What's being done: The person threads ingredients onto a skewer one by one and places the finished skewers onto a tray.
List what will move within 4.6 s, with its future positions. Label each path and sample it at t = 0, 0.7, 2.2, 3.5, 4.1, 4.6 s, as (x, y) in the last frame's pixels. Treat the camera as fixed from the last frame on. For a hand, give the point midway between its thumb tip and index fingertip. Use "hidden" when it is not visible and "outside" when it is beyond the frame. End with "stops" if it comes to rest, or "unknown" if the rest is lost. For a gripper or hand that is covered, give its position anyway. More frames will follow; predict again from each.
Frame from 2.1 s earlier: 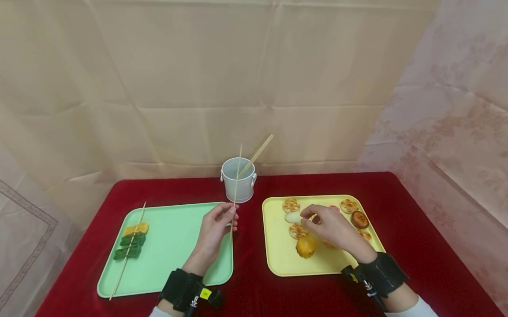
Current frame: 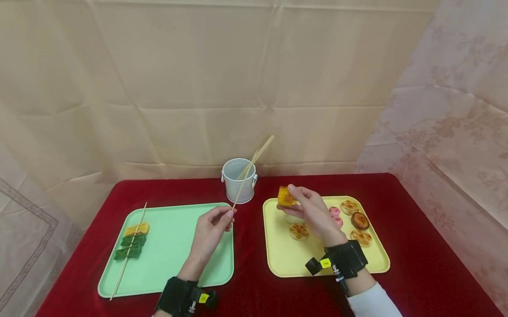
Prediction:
thin bamboo skewer: (240, 194) (236, 202) (260, 217) (266, 212) stops
yellow corn cob piece: (287, 197) (290, 189) (293, 184) (278, 190) (271, 198) (266, 205)
left hand: (234, 213) (228, 217) (243, 238) (264, 225) stops
right hand: (288, 189) (294, 183) (294, 179) (281, 184) (274, 191) (269, 198)

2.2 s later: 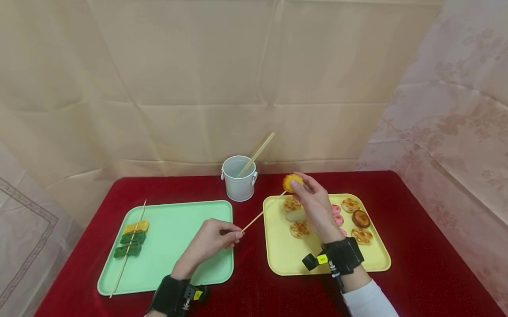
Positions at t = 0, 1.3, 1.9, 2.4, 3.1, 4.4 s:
yellow corn cob piece: (293, 183) (279, 189) (272, 197) (266, 204) (260, 211) (255, 211)
left hand: (243, 236) (264, 223) (263, 223) (262, 222) (258, 222) (254, 222)
right hand: (295, 177) (281, 182) (274, 189) (269, 197) (279, 197) (300, 229)

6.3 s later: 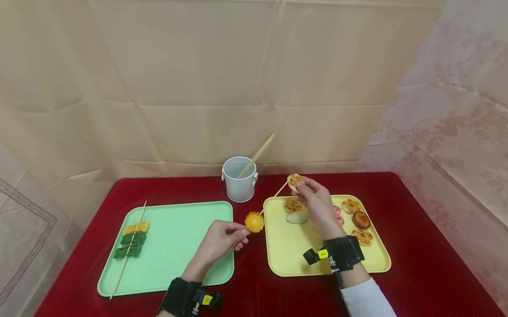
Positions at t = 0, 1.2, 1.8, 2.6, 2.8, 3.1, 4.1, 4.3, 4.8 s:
lotus root slice: (295, 182) (295, 182) (287, 185) (285, 185) (278, 189) (270, 195) (265, 199) stops
right hand: (298, 180) (298, 178) (292, 182) (288, 186) (283, 190) (274, 196) (270, 199) stops

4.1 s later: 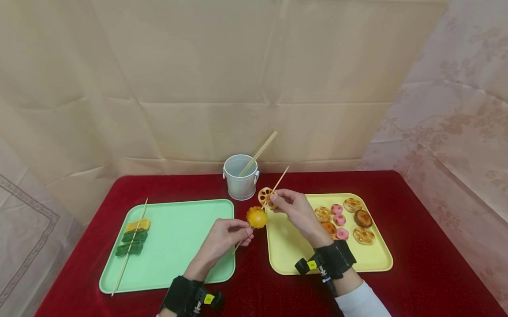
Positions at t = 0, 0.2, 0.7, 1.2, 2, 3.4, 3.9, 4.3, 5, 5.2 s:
green-skinned pumpkin wedge: hidden hidden hidden hidden hidden (294, 216) (294, 216) (293, 208) (294, 199) (295, 196)
right hand: (271, 197) (271, 197) (271, 198) (268, 201) (267, 203) (294, 213) (295, 216) (291, 208) (294, 194) (297, 192)

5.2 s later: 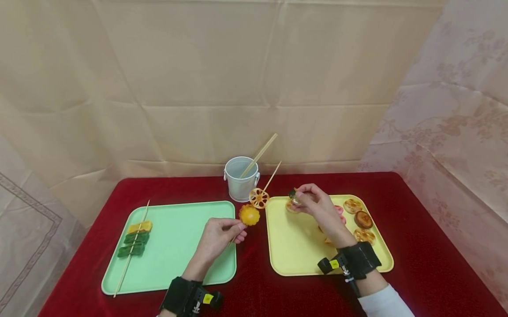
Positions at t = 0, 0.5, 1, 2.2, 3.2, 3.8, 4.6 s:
thin bamboo skewer: (256, 203) (256, 206) (258, 211) (262, 213) (260, 210) stops
lotus root slice: (259, 198) (258, 203) (261, 208) (265, 210) (264, 205) (269, 204) (267, 200)
green-skinned pumpkin wedge: (295, 197) (294, 188) (298, 184) (294, 179) (273, 190) (276, 189) (278, 187)
right hand: (297, 193) (297, 184) (299, 178) (297, 176) (277, 190) (280, 188) (275, 191)

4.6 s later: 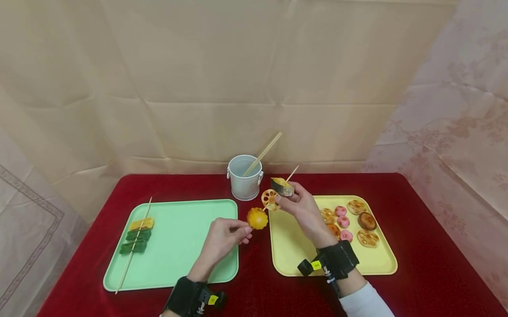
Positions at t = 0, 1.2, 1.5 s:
right hand: (279, 191) (285, 185) (294, 182)

